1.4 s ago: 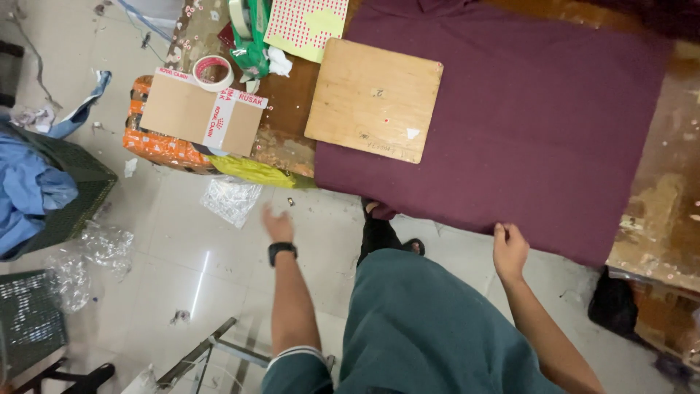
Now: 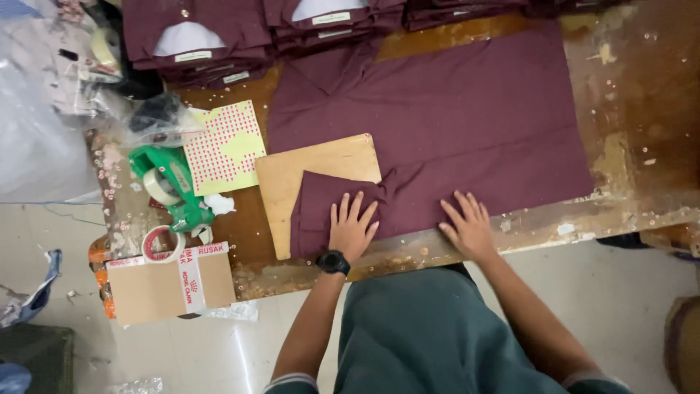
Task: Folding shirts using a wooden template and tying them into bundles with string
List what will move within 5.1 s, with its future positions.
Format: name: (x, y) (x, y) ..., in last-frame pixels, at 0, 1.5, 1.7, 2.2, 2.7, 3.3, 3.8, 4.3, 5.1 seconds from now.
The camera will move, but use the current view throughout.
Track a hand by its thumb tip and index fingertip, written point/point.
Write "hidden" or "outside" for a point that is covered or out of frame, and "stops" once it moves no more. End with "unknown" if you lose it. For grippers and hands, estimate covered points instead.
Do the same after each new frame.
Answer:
square wooden folding board: (320, 195) (320, 195) (320, 195) (320, 195) (320, 195) (320, 195) (320, 195) (307, 207) (387, 206)
maroon shirt with patterned placket: (427, 137) (425, 174) (422, 175) (420, 182) (406, 179) (380, 189) (329, 203) (320, 212) (380, 207)
left hand: (373, 218)/(370, 199) (369, 167)/(358, 147) (395, 186)/(387, 166) (535, 213)/(532, 189) (538, 207)/(524, 199) (487, 224)/(457, 212) (304, 251)/(298, 249) (290, 275)/(277, 291) (416, 267)/(401, 269)
right hand: (445, 219)/(448, 197) (459, 169)/(457, 143) (477, 164)/(480, 143) (571, 108)/(583, 89) (504, 114)/(499, 103) (475, 174)/(470, 172) (276, 219)/(261, 213) (295, 169)/(291, 153) (457, 208)/(453, 205)

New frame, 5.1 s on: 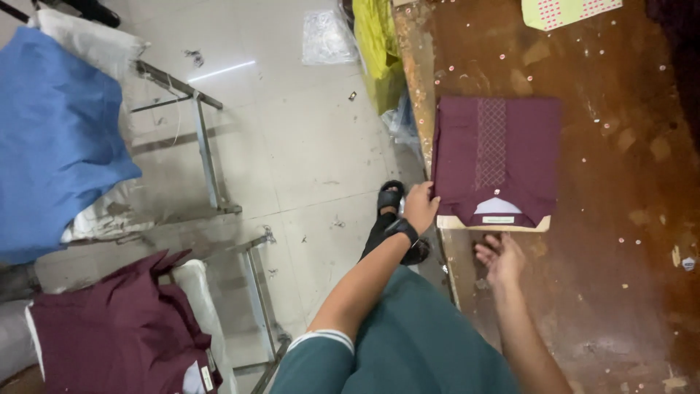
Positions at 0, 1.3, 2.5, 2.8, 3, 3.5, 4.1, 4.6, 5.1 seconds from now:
square wooden folding board: (494, 170) (569, 289) stops
maroon shirt with patterned placket: (497, 161) (479, 154) outside stops
maroon shirt with patterned placket: (115, 328) (115, 328) (115, 328) (115, 328) (115, 328) (115, 328) (160, 359) (298, 362) (346, 354)
left hand: (439, 197)/(433, 183) (460, 169)/(446, 152) outside (474, 325)/(487, 339) (411, 328)/(413, 346) outside outside outside (381, 348)/(380, 342)
right hand: (504, 237)/(500, 235) (527, 180)/(534, 180) outside/(690, 321) (466, 321)/(473, 323) (391, 337)/(394, 347) (195, 351)/(175, 377) (181, 347)/(184, 350) outside outside

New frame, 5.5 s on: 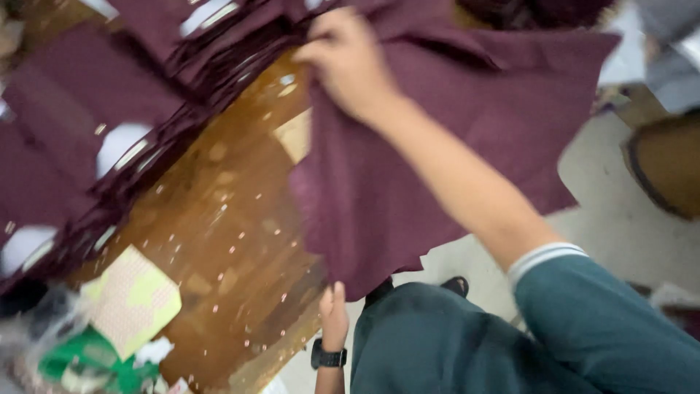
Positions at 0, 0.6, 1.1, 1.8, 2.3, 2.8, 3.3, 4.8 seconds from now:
square wooden folding board: (297, 136) (297, 136) hidden hidden (466, 41) (320, 179) (256, 259) (230, 270)
maroon shirt with patterned placket: (437, 142) (316, 215) (317, 192) (312, 198) (314, 192) (314, 192) (314, 192) (309, 172)
left hand: (338, 284)/(347, 282) (262, 288)/(242, 283) (261, 240)/(239, 235) (344, 196)/(326, 181) (333, 200)/(320, 189) (268, 325)/(252, 323) (225, 338)/(209, 342) (256, 279)/(239, 273)
right hand: (309, 60)/(313, 56) (355, 182)/(356, 161) (366, 158)/(361, 138) (391, 119)/(403, 114) (515, 4)/(517, 5) (348, 157)/(347, 157) (287, 260)/(279, 244) (356, 205)/(351, 189)

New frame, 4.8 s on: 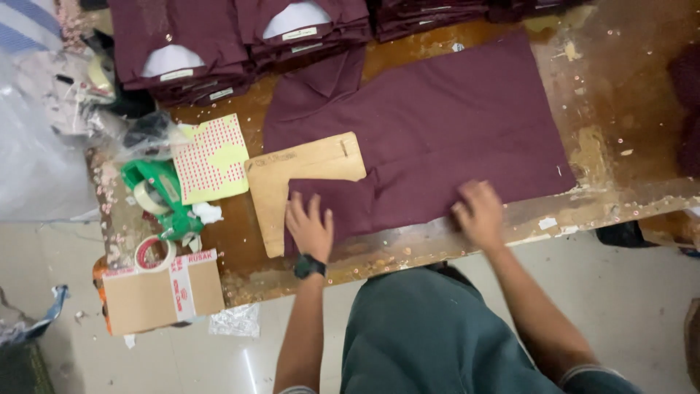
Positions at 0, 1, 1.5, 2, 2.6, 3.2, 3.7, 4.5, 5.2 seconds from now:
maroon shirt with patterned placket: (421, 148) (408, 148) (410, 149) (410, 151) (411, 146) (409, 140) (408, 155) (414, 179) (425, 170)
left hand: (330, 212)/(320, 198) (348, 206)/(342, 188) (351, 209)/(344, 192) (351, 210)/(344, 191) (351, 210)/(344, 192) (291, 119)/(279, 111) (285, 143)/(284, 157) (371, 182)/(364, 169) (483, 186)/(471, 168)
right hand: (458, 203)/(463, 187) (642, 147)/(664, 143) (582, 173)/(598, 163) (548, 165)/(554, 167) (523, 173)/(537, 153) (507, 78)/(513, 73) (512, 101)/(512, 84) (492, 175)/(502, 157) (566, 104)/(578, 86)

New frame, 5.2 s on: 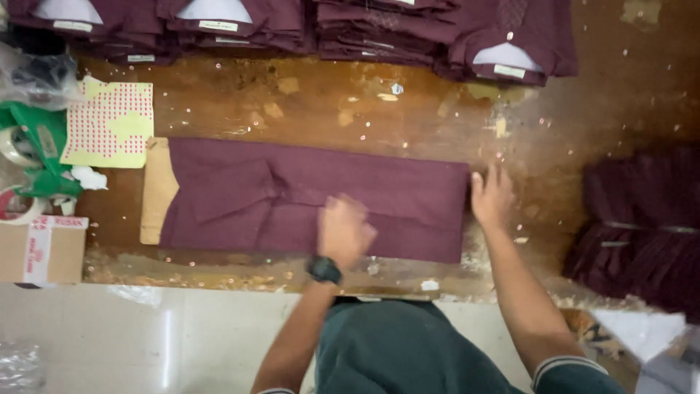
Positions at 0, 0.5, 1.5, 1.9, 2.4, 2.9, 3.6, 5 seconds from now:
square wooden folding board: (201, 194) (201, 194) (201, 194) (201, 194) (191, 192) (241, 208) (402, 200) (377, 162)
maroon shirt with patterned placket: (317, 200) (310, 197) (239, 190) (193, 199) (182, 205) (208, 207) (226, 200) outside
left hand: (368, 232)/(363, 211) (445, 252)/(441, 243) (318, 240)/(321, 229) (182, 233)/(198, 235) (137, 245)/(143, 249) (235, 282)/(230, 270) (234, 259)/(229, 263) outside
right hand: (472, 176)/(488, 162) (440, 167)/(442, 153) (320, 193)/(326, 192) (123, 187)/(123, 179) (175, 151)/(178, 135) (305, 184)/(300, 182) (442, 227)/(440, 233) (272, 41)/(291, 20)

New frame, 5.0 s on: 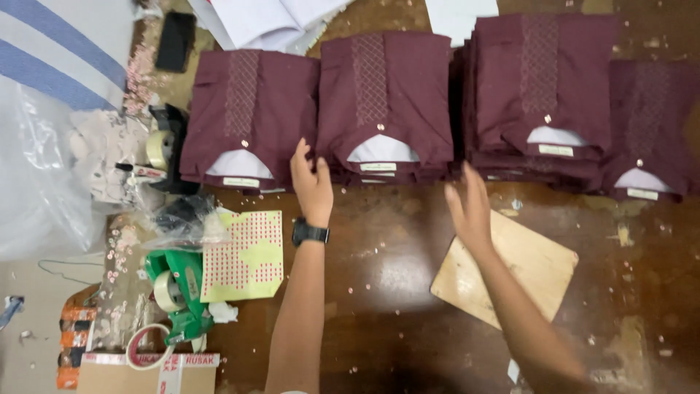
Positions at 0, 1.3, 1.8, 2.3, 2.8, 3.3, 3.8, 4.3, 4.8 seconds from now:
square wooden folding board: (505, 274) (505, 274) (505, 274) (505, 274) (505, 274) (505, 274) (505, 274) (505, 274) (592, 269)
maroon shirt with patterned placket: hidden outside outside outside outside (502, 314) (448, 329) (440, 314) (455, 332)
left hand: (321, 165)/(306, 143) outside outside outside outside outside (345, 359)/(333, 344) (383, 301)/(368, 286) (484, 336)/(480, 311)
right hand: (451, 194)/(465, 172) outside outside outside outside (402, 303)/(391, 282) (532, 370)/(551, 346) (573, 283)/(582, 277) (584, 280)/(594, 280)

